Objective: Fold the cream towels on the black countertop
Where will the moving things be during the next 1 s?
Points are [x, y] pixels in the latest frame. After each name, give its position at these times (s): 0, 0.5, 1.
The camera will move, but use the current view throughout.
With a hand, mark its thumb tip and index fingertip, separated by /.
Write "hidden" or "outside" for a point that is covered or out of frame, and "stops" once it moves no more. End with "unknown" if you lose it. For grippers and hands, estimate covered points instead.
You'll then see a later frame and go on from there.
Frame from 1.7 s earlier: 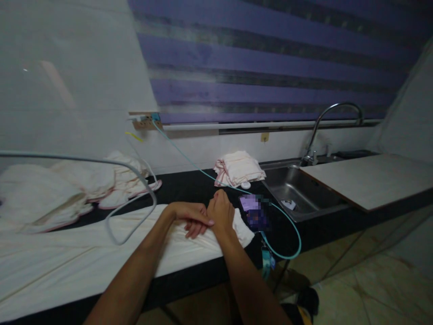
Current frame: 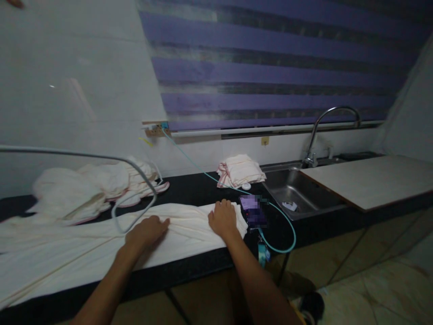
long cream towel: [112, 247] [106, 249] [99, 248]
left hand: [170, 222]/[158, 229] [149, 215]/[154, 207] [121, 228]/[127, 215]

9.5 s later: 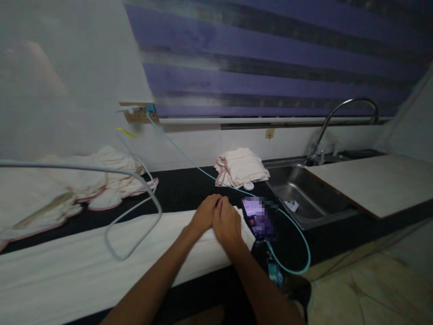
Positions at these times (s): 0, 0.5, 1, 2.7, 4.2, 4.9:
long cream towel: [118, 262] [127, 259] stops
right hand: [220, 205]/[217, 206] [213, 213]/[216, 206] [215, 206]/[216, 205] [215, 203]/[212, 201] [201, 205]/[202, 200] [210, 196]/[209, 191]

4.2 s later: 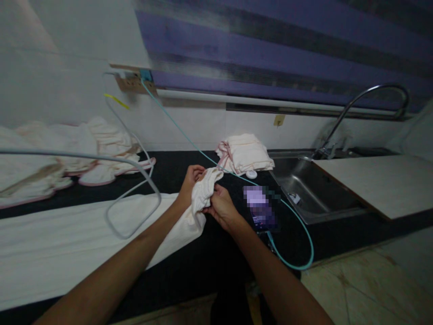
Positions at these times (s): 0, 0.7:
right hand: [199, 190]/[200, 184] [209, 181]/[208, 176]

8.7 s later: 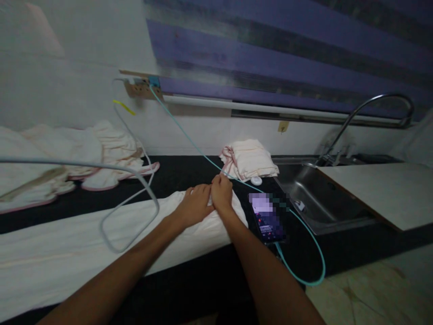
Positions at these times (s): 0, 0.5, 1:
long cream towel: [118, 251] [110, 248] [107, 248]
left hand: [214, 202]/[215, 191] [206, 200]/[204, 192] [173, 176]/[176, 175]
right hand: [219, 178]/[212, 182] [223, 173]/[218, 177] [206, 186]/[205, 184]

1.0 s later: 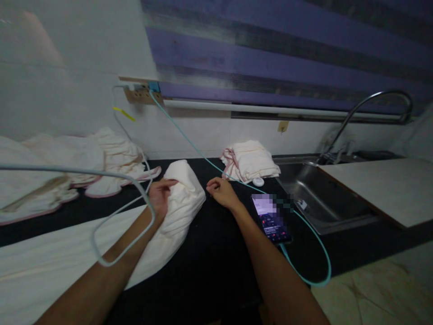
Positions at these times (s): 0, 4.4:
left hand: [175, 180]/[178, 179] [217, 182]/[214, 186]
right hand: [208, 189]/[207, 187] [218, 172]/[215, 170]

